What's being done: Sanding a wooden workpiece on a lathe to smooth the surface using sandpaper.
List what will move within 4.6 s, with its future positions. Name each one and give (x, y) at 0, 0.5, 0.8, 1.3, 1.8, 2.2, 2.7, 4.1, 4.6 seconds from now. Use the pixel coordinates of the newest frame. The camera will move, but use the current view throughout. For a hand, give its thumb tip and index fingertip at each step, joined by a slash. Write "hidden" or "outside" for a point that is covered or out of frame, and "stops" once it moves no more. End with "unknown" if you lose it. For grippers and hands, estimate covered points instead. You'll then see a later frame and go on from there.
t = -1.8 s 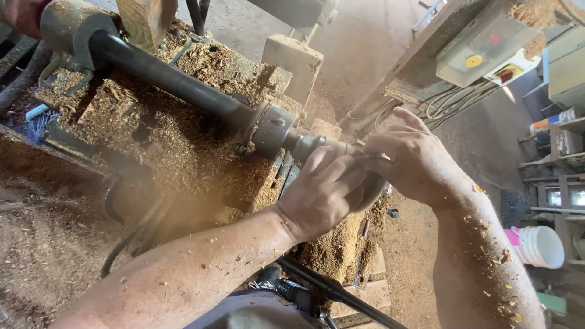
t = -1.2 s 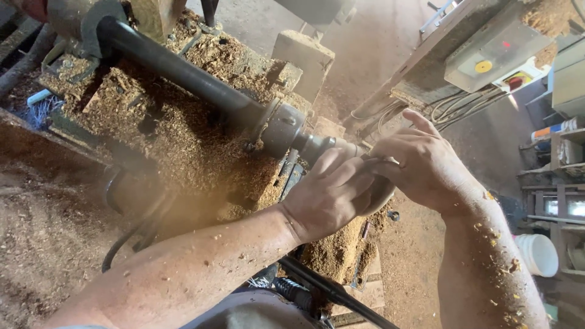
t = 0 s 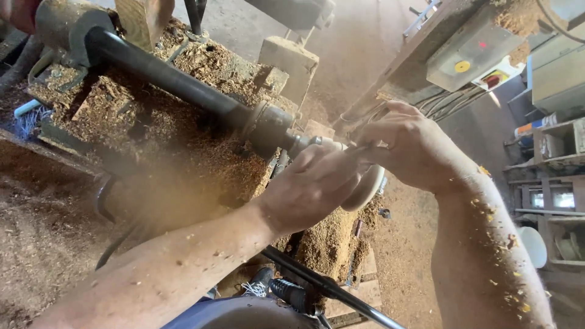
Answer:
folded piece of sandpaper: (364, 148) (363, 152) (361, 155) (360, 156) (357, 157) (355, 158) (355, 156) (361, 155) (363, 150)
left hand: (345, 174)/(368, 177) (360, 178)/(380, 171) (362, 183)/(373, 173) (360, 189)/(366, 180) (358, 186)/(367, 176) (358, 184)/(373, 172) (353, 186)/(364, 182) (349, 184)/(356, 188) (361, 167)/(381, 162)
right hand: (354, 153)/(355, 152) (356, 154)/(362, 161) (355, 159)/(362, 160) (355, 161)/(362, 162) (354, 160)/(360, 162) (353, 161)/(359, 165) (349, 161)/(356, 163) (351, 157)/(367, 165) (372, 131)/(376, 162)

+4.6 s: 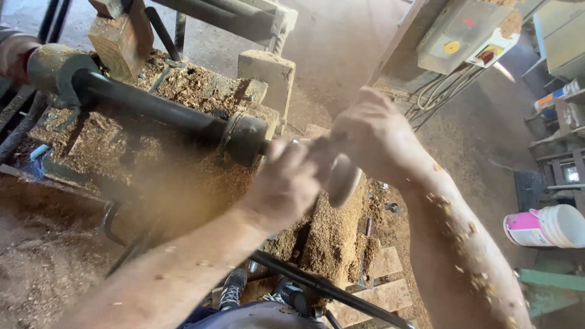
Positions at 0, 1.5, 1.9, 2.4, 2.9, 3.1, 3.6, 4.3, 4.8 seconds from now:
folded piece of sandpaper: (324, 148) (321, 176) (322, 176) (312, 176) (300, 174) (298, 174) (300, 175) (318, 179) (269, 291)
left hand: (323, 165)/(341, 157) (307, 195)/(310, 189) (307, 196)/(307, 192) (295, 197)/(299, 193) (288, 199)/(292, 194) (288, 199)/(289, 195) (290, 198)/(292, 192) (298, 197)/(305, 197) (276, 243)/(274, 251)
right hand: (332, 129)/(340, 158) (296, 222)/(314, 184) (292, 223)/(316, 186) (292, 226)/(310, 184) (287, 224)/(297, 184) (285, 224)/(295, 183) (286, 224)/(298, 182) (290, 225)/(314, 186) (282, 310)/(300, 277)

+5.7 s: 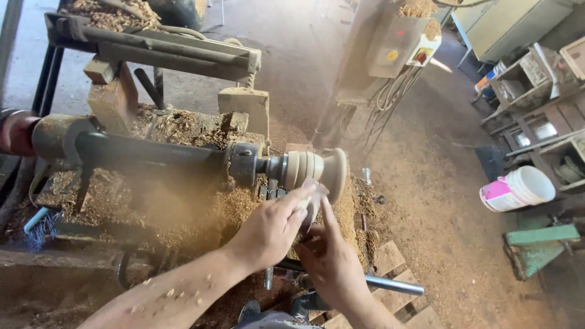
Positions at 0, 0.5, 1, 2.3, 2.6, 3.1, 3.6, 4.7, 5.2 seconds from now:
folded piece of sandpaper: (312, 197) (320, 178) (319, 176) (303, 179) (301, 180) (305, 181) (308, 221) (300, 155) (296, 157)
left hand: (304, 210)/(316, 186) (317, 194)/(324, 178) (315, 193)/(322, 179) (299, 200)/(307, 179) (298, 200)/(306, 181) (301, 204)/(309, 179) (307, 255)/(311, 245) (311, 303)/(315, 249) (309, 276)/(310, 253)
right hand: (298, 249)/(326, 194) (303, 231)/(329, 184) (299, 229)/(325, 186) (299, 236)/(314, 181) (298, 237)/(312, 181) (301, 234)/(314, 181) (321, 250)/(314, 213) (305, 169)/(297, 156) (306, 177)/(293, 158)

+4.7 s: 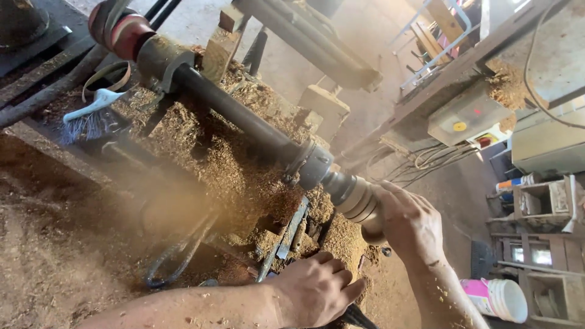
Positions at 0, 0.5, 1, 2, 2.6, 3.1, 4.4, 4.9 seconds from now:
folded piece of sandpaper: (377, 190) (370, 189) (369, 190) (370, 191) (370, 189) (378, 191) (362, 181) (368, 249)
left hand: outside/(359, 289) (340, 311)/(349, 288) (344, 303)/(344, 290) (336, 314)/(319, 322) (351, 297)/(325, 314) (359, 304)/(330, 306) (357, 306)/(326, 311) (365, 290)/(379, 257)
right hand: (374, 205)/(375, 190) (369, 211)/(369, 189) (369, 203)/(367, 191) (370, 199)/(368, 193) (371, 197)/(365, 192) (376, 194)/(371, 193) (366, 191)/(356, 183) (378, 254)/(379, 241)

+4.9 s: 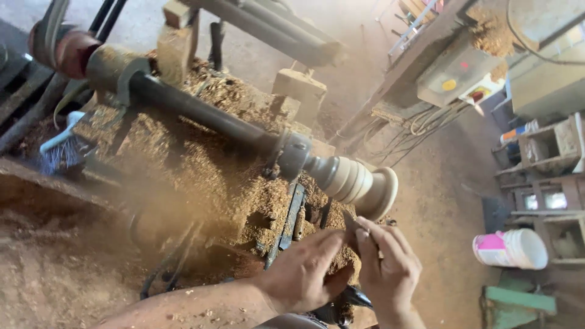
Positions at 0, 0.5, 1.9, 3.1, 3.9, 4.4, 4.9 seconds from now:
folded piece of sandpaper: (351, 228) (353, 221) (375, 203) (365, 197) (369, 200) (360, 215) (352, 218)
left hand: (351, 271)/(361, 235) (367, 243)/(363, 214) (379, 195)/(373, 206) (368, 192)/(360, 201) (376, 196)/(365, 205) (356, 214)/(360, 208) (352, 231)/(362, 205)
right hand: (362, 231)/(362, 218) (348, 252)/(347, 231) (332, 245)/(345, 226) (332, 249)/(343, 246) (336, 251)/(343, 221) (344, 255)/(347, 237) (344, 269)/(351, 228)

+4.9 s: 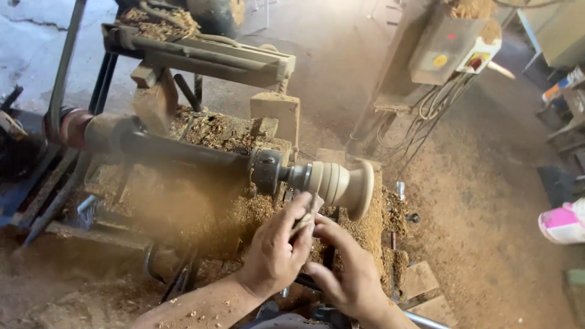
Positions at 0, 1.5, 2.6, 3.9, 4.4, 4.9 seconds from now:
folded piece of sandpaper: (308, 214) (327, 171) (329, 164) (314, 187) (311, 186) (309, 185)
left hand: (310, 227)/(308, 199) (322, 278)/(327, 250) (319, 272)/(327, 242) (300, 200)/(314, 180) (301, 200)/(312, 178) (299, 198)/(309, 178)
right hand: (308, 265)/(314, 225) (343, 191)/(323, 173) (339, 168)/(328, 164) (315, 218)/(308, 202) (310, 217)/(308, 197) (307, 221)/(309, 188)

